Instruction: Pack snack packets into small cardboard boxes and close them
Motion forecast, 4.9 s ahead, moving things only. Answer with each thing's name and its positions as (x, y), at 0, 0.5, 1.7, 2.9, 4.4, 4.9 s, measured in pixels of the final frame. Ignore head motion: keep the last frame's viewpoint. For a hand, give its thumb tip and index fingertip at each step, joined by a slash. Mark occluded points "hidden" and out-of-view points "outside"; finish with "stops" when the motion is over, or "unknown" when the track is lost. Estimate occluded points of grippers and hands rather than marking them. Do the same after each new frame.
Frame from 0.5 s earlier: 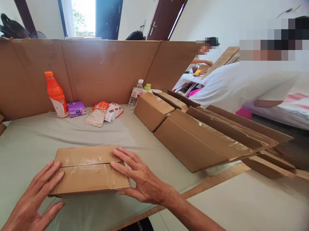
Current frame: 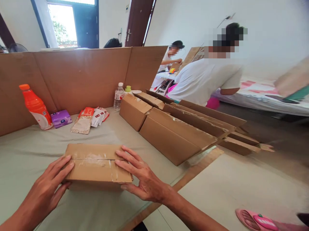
small cardboard box: (96, 167) (122, 122) (125, 116) (124, 125) stops
Three Squirrels snack pouch: (84, 121) (84, 121) (84, 121) (84, 121) (77, 128) (84, 112)
left hand: (66, 177)/(75, 163) (113, 115)/(112, 110) (89, 135)/(88, 129) outside unknown
right hand: (121, 187)/(114, 163) (129, 131)/(132, 120) (127, 129)/(135, 117) (106, 161)/(103, 157) (77, 132)/(76, 127) (86, 108)/(88, 114)

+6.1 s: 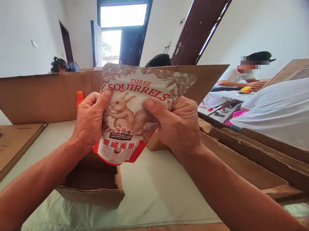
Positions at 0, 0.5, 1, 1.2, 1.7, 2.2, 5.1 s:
Three Squirrels snack pouch: (133, 114) (129, 123) (127, 115) (125, 119) (133, 125) (128, 113) (106, 181)
left hand: (110, 88)/(104, 103) (111, 88)/(108, 78) (115, 107)/(117, 97) (114, 107)/(117, 93) (109, 105)/(114, 110) (78, 179)/(84, 153) unknown

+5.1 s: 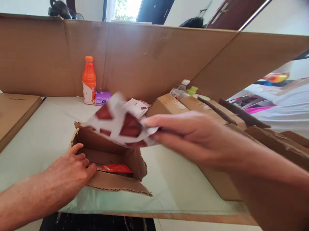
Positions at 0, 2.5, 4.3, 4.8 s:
white and maroon snack packet: (121, 125) (113, 159) hidden hidden
white and maroon snack packet: (136, 108) (125, 118) (104, 156) (110, 156)
right hand: (148, 134)/(137, 140) (136, 112)/(132, 112) (121, 166)/(122, 166) (132, 109)/(135, 104)

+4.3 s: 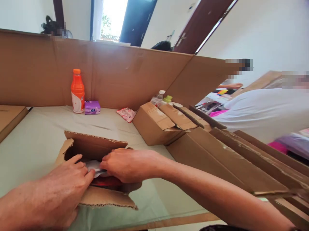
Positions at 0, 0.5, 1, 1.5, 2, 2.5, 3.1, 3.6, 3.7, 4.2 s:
small cardboard box: hidden hidden (102, 169) (100, 174) (98, 172) (94, 169) (97, 163) (97, 161) stops
white and maroon snack packet: (95, 168) (101, 167) (101, 167) (101, 167) (101, 167) (101, 167) (101, 167) hidden hidden hidden
pink and red snack packet: (127, 114) (127, 110) (119, 115) (108, 150) (87, 157) (93, 150) stops
right hand: (112, 177)/(112, 177) (121, 117)/(123, 113) (119, 111)/(120, 110) (123, 138)/(125, 146) (99, 156)/(100, 158) (141, 162)/(135, 155) (118, 174)/(123, 144) (126, 160)/(124, 146) (124, 159)/(127, 140) (117, 169)/(110, 154)

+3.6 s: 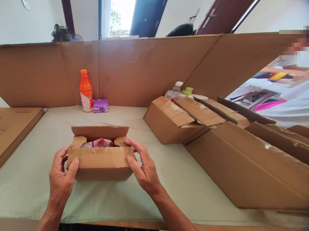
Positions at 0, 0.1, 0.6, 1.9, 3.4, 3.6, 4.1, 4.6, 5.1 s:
small cardboard box: (100, 156) (100, 155) (101, 155) (102, 162) (103, 162) (103, 162) (102, 163) (102, 162) (102, 159)
pink and red snack packet: (98, 144) (98, 144) (98, 144) (95, 150) (95, 149) (95, 149) (94, 149) (93, 148) (92, 147)
left hand: (76, 157)/(70, 148) (75, 157)/(70, 146) (84, 166)/(91, 155) (72, 180)/(80, 179) (76, 181)/(81, 180) (75, 180)/(81, 180) (75, 180)/(81, 181) (75, 180)/(81, 180) (72, 174)/(80, 175)
right hand: (130, 157)/(128, 142) (128, 156)/(130, 136) (119, 164)/(112, 150) (98, 166)/(104, 174) (101, 166)/(104, 171) (100, 163)/(102, 171) (99, 165)/(103, 172) (92, 165)/(98, 171) (92, 160)/(93, 162)

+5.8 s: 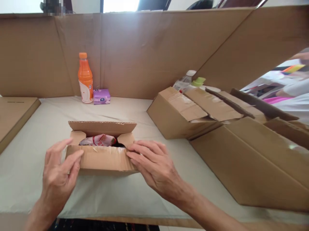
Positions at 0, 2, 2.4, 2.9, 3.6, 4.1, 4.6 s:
small cardboard box: (101, 151) (148, 154) (245, 165) (231, 156) (235, 152) (221, 149) (255, 145)
left hand: (75, 156)/(82, 151) (112, 156)/(128, 145) (198, 132)/(217, 134) (172, 137)/(182, 125) (211, 159)/(193, 135) (216, 162)/(191, 140) (230, 136)/(190, 112)
right hand: (135, 156)/(125, 156) (175, 190)/(181, 158) (260, 196)/outside (239, 186)/outside (248, 189)/(295, 175) (290, 177)/outside (259, 178)/(224, 168)

